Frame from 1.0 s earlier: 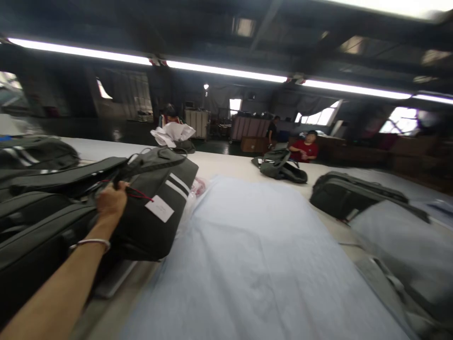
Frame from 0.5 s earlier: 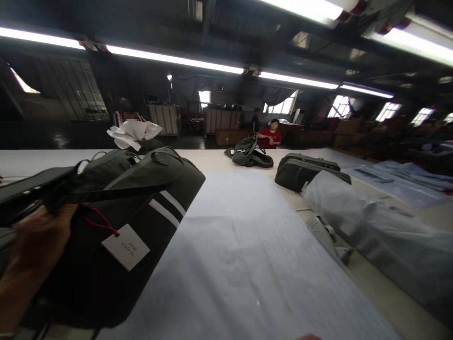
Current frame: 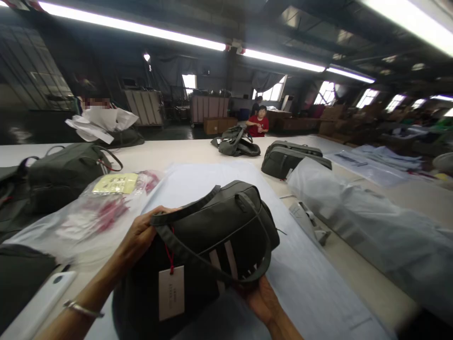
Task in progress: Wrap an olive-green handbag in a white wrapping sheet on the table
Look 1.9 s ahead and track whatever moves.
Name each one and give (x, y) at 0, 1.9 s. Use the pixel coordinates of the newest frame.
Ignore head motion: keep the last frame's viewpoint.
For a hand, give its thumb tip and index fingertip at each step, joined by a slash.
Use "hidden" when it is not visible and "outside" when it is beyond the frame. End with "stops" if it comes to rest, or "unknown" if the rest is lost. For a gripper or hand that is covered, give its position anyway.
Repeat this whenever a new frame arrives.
olive-green handbag with white stripes and tag: (198, 257) (215, 232)
left hand: (168, 218)/(172, 221) (140, 246)/(149, 239)
right hand: (255, 259)/(244, 257) (265, 225)/(264, 226)

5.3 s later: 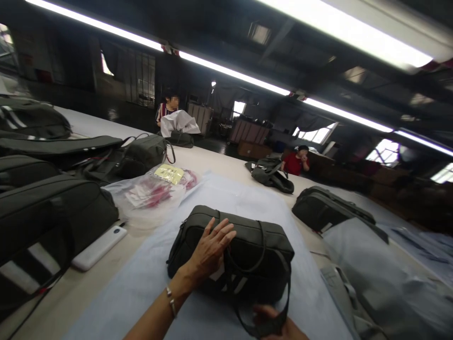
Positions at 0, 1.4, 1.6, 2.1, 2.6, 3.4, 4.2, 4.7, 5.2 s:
olive-green handbag with white stripes and tag: (232, 255) (230, 245) (230, 245) (234, 249) (237, 238) (225, 226) hidden hidden (241, 232)
white wrapping sheet: (226, 307) (226, 307) (226, 307) (226, 307) (226, 307) (226, 307) (245, 203) (247, 202) (257, 190)
left hand: (220, 247)/(236, 237) (265, 289)/(262, 260) (260, 252)/(256, 252) (238, 206)/(234, 203) (232, 217)/(228, 216) (231, 208)/(227, 213) (233, 192)/(231, 191) (243, 195)/(240, 194) (247, 182)/(242, 183)
right hand: outside/(252, 309) (281, 243)/(274, 246) (273, 229)/(260, 223) (241, 289)/(244, 290) (258, 235)/(256, 218) (228, 230)/(224, 217) unknown

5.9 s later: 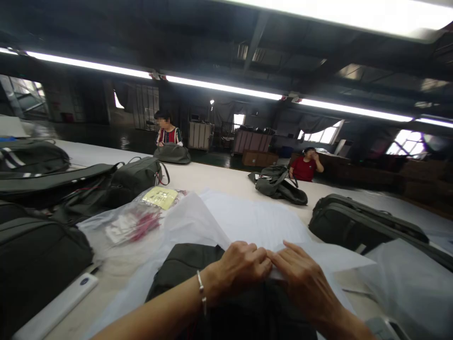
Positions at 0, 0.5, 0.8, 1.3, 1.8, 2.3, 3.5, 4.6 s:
olive-green handbag with white stripes and tag: (223, 297) (223, 297) (223, 297) (223, 297) (223, 297) (228, 333) (216, 336) (215, 337)
white wrapping sheet: (219, 236) (233, 261) (225, 276) (215, 292) (226, 284) (246, 291) (229, 293) (227, 291)
left hand: (265, 265)/(264, 268) (188, 229)/(190, 236) (157, 272)/(163, 279) (126, 288)/(139, 290) (168, 262)/(169, 261) (235, 302)/(244, 274) (234, 304)/(239, 268) (235, 300)/(239, 269)
right hand: (276, 263)/(264, 255) (282, 310)/(273, 315) (285, 322)/(271, 317) outside/(283, 335) (287, 333)/(276, 331) (332, 306)/(332, 293) (289, 260)/(286, 241) (285, 280)/(278, 256)

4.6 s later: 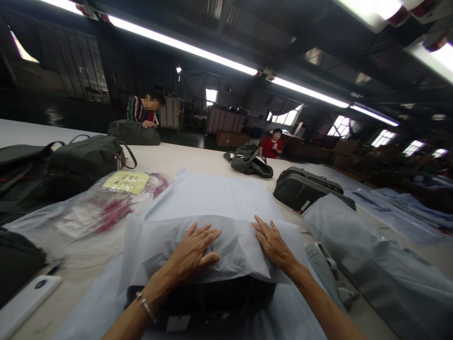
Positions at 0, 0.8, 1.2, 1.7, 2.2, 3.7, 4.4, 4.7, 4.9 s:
olive-green handbag with white stripes and tag: (204, 288) (208, 290) (208, 300) (215, 300) hidden (209, 295) (147, 292) (157, 289) (157, 289)
white wrapping sheet: (212, 253) (212, 264) outside outside outside outside (226, 294) (211, 301) (207, 309)
left hand: (221, 257)/(222, 234) (225, 265)/(238, 247) (229, 279)/(246, 261) (233, 277)/(246, 257) unknown
right hand: (258, 234)/(253, 218) (241, 255)/(237, 233) (272, 313)/(264, 277) outside outside unknown

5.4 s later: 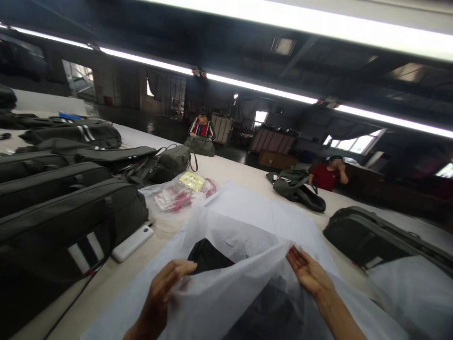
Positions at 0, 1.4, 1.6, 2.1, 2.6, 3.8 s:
white wrapping sheet: (244, 288) (263, 263) (263, 265) (269, 269) (275, 272) (258, 264)
left hand: (183, 281)/(192, 271) (294, 240)/(289, 233) (296, 236)/(290, 236) (298, 233)/(287, 236) (296, 232)/(284, 235) (285, 236)/(280, 238)
right hand: (295, 247)/(295, 244) (297, 242)/(292, 240) (308, 248)/(298, 244) (397, 336)/(388, 337) unknown

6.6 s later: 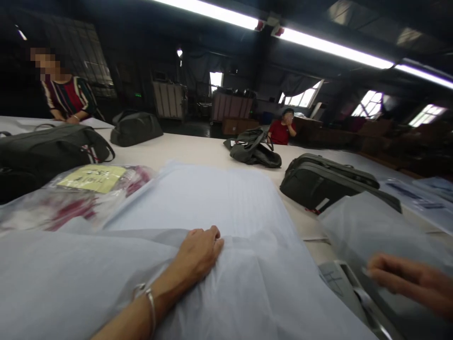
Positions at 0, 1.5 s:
white wrapping sheet: (191, 288) (209, 256)
piece of clear tape: (365, 274) (238, 260)
left hand: (220, 238)/(220, 242) (218, 244)/(221, 254)
right hand: (352, 263)/(362, 280) (237, 245)/(230, 239)

